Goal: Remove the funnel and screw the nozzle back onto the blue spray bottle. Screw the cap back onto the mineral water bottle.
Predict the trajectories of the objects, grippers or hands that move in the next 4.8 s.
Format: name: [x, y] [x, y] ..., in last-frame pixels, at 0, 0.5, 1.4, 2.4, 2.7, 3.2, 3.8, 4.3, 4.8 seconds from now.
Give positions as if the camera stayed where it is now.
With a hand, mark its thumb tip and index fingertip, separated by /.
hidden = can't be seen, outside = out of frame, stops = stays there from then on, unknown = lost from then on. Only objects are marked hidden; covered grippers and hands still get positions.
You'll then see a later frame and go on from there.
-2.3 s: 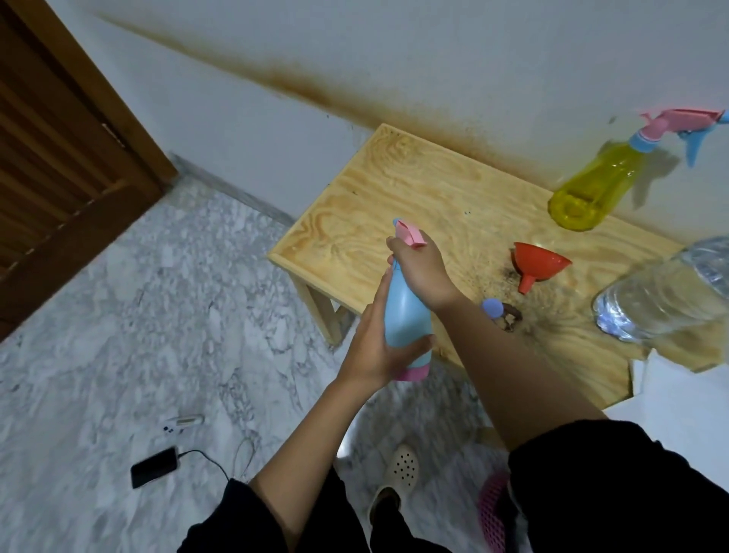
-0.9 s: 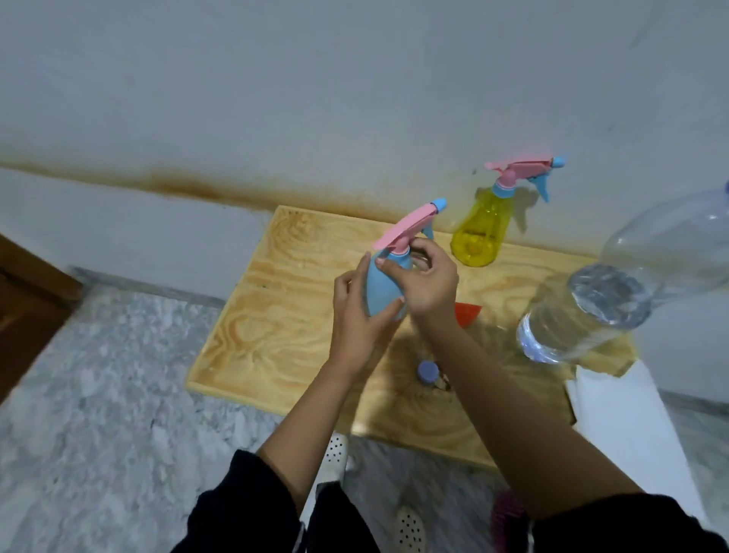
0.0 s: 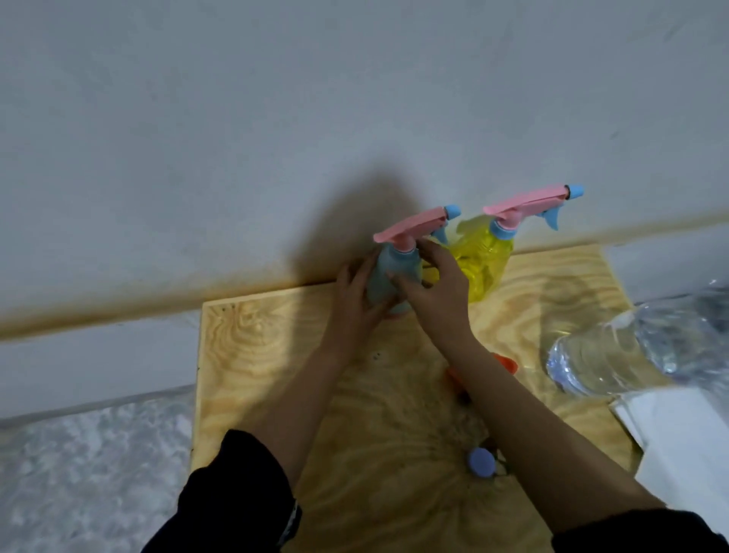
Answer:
blue bottle cap: [482, 462] [482, 462] [486, 461] outside outside outside outside outside outside
clear mineral water bottle: [655, 344] [655, 344] [655, 344] [718, 337] [714, 341] outside outside outside outside
left hand: [400, 289]/[377, 250] [399, 294]/[374, 259] outside/[711, 250] outside outside outside outside outside outside
right hand: [393, 271]/[413, 243] [392, 275]/[418, 248] [478, 452]/[497, 427] outside outside outside outside outside outside

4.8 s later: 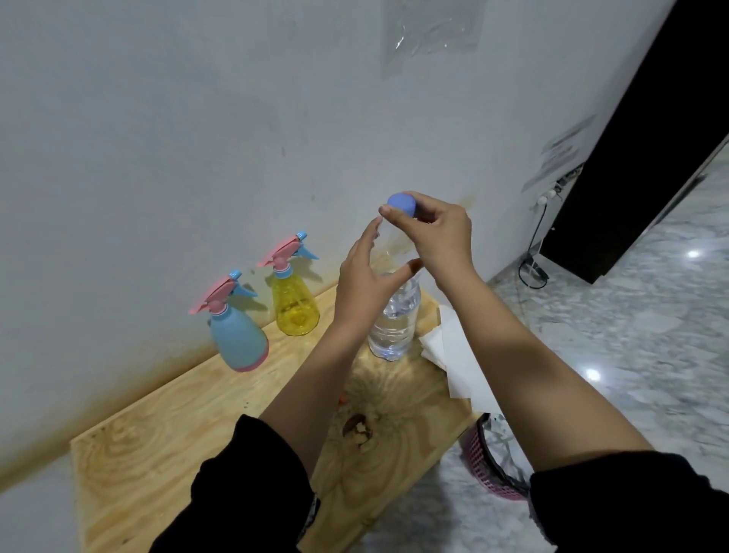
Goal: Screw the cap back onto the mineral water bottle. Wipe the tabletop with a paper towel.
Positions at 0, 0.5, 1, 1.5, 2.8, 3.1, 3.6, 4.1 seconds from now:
blue bottle cap: [401, 205] [399, 206] [403, 203] [413, 202] [364, 143] stops
clear mineral water bottle: [395, 286] [392, 284] [390, 279] [396, 276] [366, 204] [365, 205] [366, 211] [366, 211]
red plastic funnel: [342, 400] [342, 400] [342, 400] [324, 359] [346, 286] [346, 291] [349, 291] [344, 294]
white paper towel sheet: [461, 359] [461, 359] [461, 359] [461, 359] [461, 359] [461, 359] [461, 359] [513, 347]
left hand: [420, 258]/[377, 216] [401, 290]/[361, 241] [326, 402]/[351, 355] [336, 377]/[327, 338] [357, 283]/[333, 282] [357, 291]/[330, 290] [369, 291]/[343, 287] [495, 370]/[500, 342]
right hand: [381, 208]/[388, 204] [383, 212]/[388, 203] [374, 290]/[427, 236] [365, 314]/[410, 268] [356, 242]/[371, 205] [357, 247]/[372, 206] [413, 250]/[418, 230] [505, 386]/[515, 357]

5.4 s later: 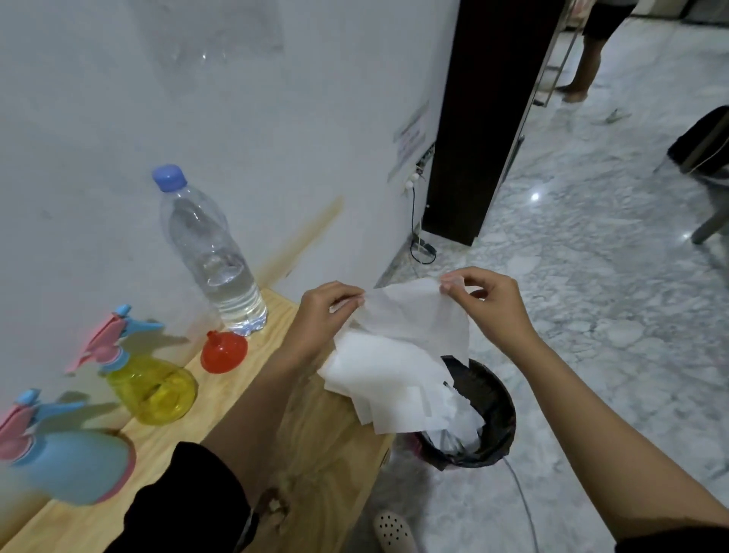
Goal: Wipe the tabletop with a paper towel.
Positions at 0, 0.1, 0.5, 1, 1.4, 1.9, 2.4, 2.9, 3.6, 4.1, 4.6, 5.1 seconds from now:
white paper towel sheet: [412, 316] [403, 306] [280, 305] [21, 547] outside outside outside outside outside outside outside outside
left hand: [361, 299]/[363, 294] [350, 280]/[354, 273] [223, 301]/[223, 290] outside outside outside outside outside outside outside outside outside
right hand: [444, 285]/[440, 283] [440, 264]/[435, 265] [308, 259]/[304, 256] [25, 467]/[16, 466] outside outside outside outside outside outside outside outside

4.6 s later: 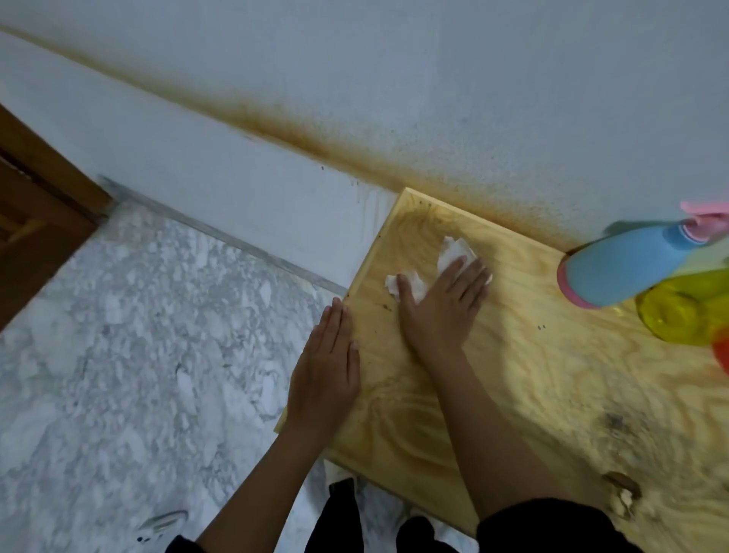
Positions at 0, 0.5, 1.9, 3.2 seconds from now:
white paper towel sheet: [442, 271] [421, 246] [651, 459] [542, 525]
left hand: [355, 342]/[346, 307] [356, 342]/[348, 309] [419, 399]/[371, 349] [448, 488]/[421, 421]
right hand: [405, 276]/[467, 260] [404, 254]/[431, 224] [635, 455]/[665, 447] outside/[523, 528]

